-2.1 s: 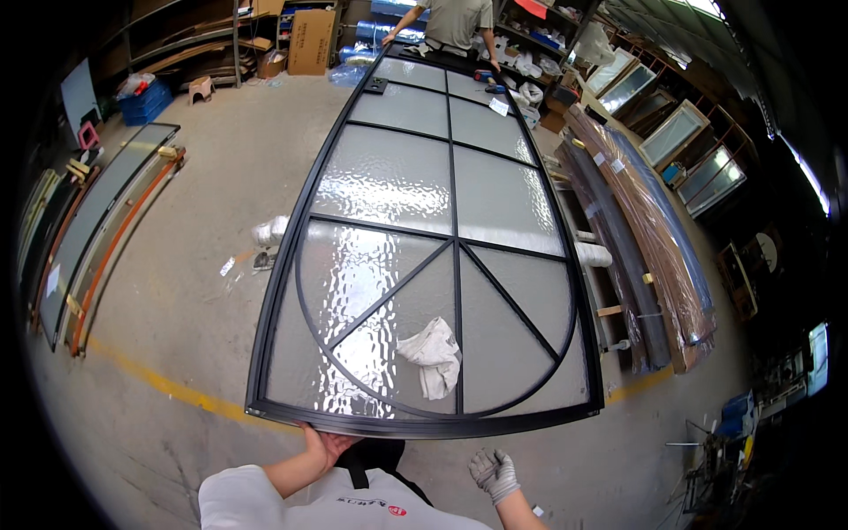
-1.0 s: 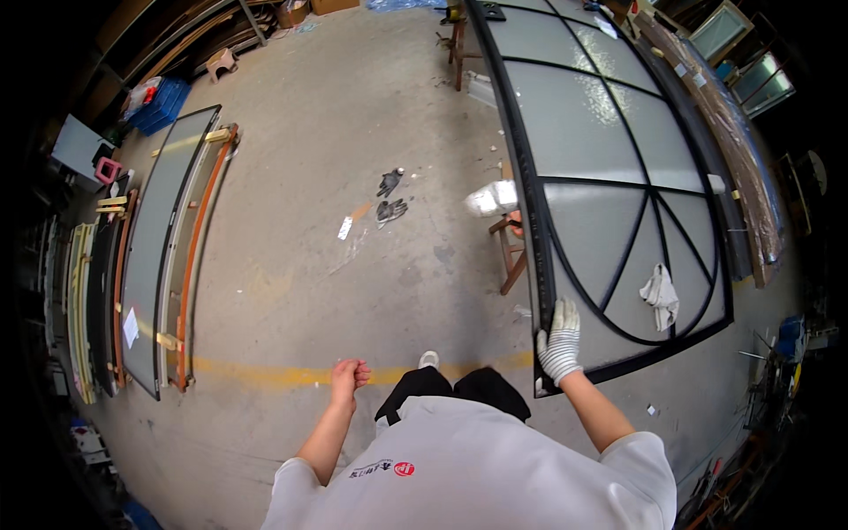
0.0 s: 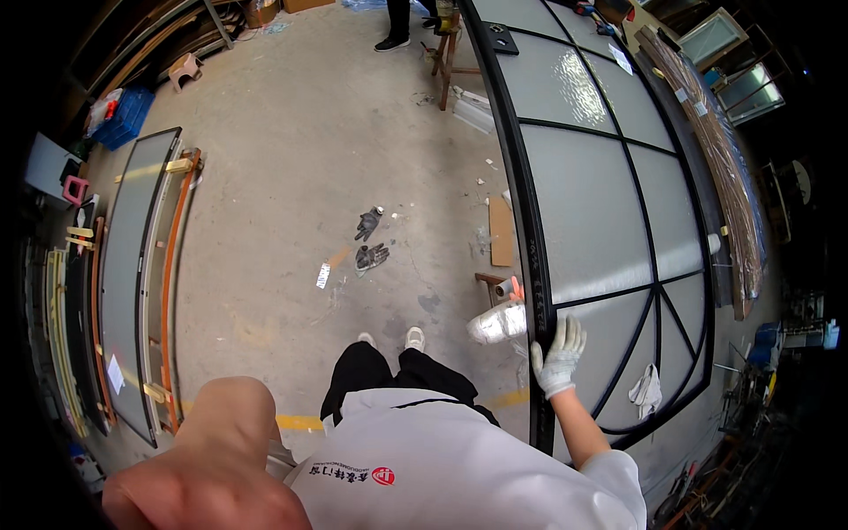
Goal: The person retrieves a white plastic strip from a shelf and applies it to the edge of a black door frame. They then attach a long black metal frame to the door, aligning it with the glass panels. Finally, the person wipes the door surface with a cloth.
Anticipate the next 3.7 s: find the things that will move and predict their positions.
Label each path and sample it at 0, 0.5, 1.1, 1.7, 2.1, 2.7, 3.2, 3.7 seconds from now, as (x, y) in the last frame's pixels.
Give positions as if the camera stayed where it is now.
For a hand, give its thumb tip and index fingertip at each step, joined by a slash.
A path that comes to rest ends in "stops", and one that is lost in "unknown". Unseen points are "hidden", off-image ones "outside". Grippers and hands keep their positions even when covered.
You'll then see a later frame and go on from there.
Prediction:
right hand: (536, 346)/(564, 320) (554, 245)/(575, 242) (536, 264)/(562, 256) (495, 108)/(526, 109) (516, 114)/(535, 125) (509, 103)/(531, 111) (510, 100)/(532, 106) (516, 146)/(542, 153)

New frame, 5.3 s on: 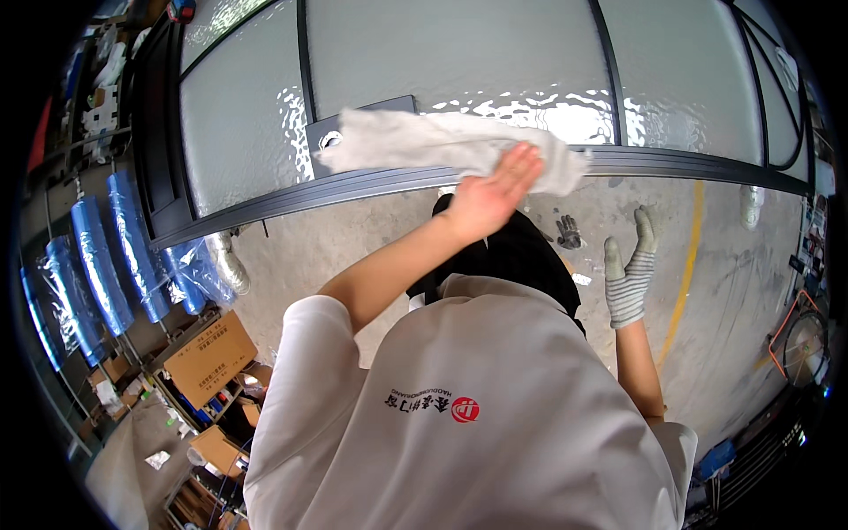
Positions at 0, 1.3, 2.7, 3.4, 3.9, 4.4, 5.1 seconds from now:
off-white wiping cloth: (448, 142) (577, 107) (604, 130) (652, 128) (594, 139) (661, 46) (611, 29)
long black metal frame: (411, 180) (411, 180) (411, 180) (411, 180) (441, 177) (435, 195) (443, 205)
left hand: (501, 186)/(538, 159) (624, 172)/(649, 157) (353, 202)/(351, 153) (386, 175)/(396, 163) (319, 174)/(350, 186) (329, 187)/(346, 188) (351, 208)/(358, 207)
right hand: (611, 240)/(640, 212) (599, 309)/(622, 287) (573, 170)/(590, 166) (655, 157)/(657, 167) (555, 162)/(559, 179) (721, 103)/(708, 54) (528, 180)/(505, 186)

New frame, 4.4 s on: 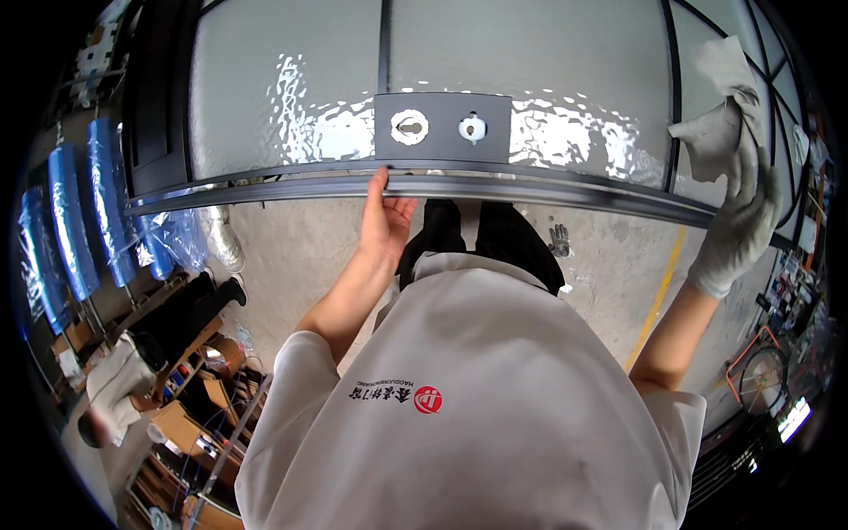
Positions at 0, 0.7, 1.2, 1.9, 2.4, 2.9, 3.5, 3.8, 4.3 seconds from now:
off-white wiping cloth: (722, 122) (685, 91) stops
long black metal frame: (444, 187) (442, 198) (426, 214) (427, 215) (447, 213) (434, 173) (433, 178) (433, 193) (414, 186)
small white plastic piece: hidden hidden hidden (402, 175) (405, 232) (340, 236) hidden hidden hidden
left hand: (379, 170)/(392, 173) (397, 197)/(402, 196) (357, 181)/(377, 183) (386, 183)/(383, 193) (389, 236)/(389, 238) (333, 249)/(329, 239) (335, 194)/(351, 178) (320, 186)/(358, 177) (375, 246)/(380, 243)
right hand: (771, 204)/(771, 162) (587, 204)/(555, 201) (593, 205)/(581, 208) (586, 203)/(573, 205) (580, 201)/(569, 206) (569, 172)/(548, 164) (559, 168)/(547, 164) (562, 181)/(548, 185) (474, 244)/(475, 222)

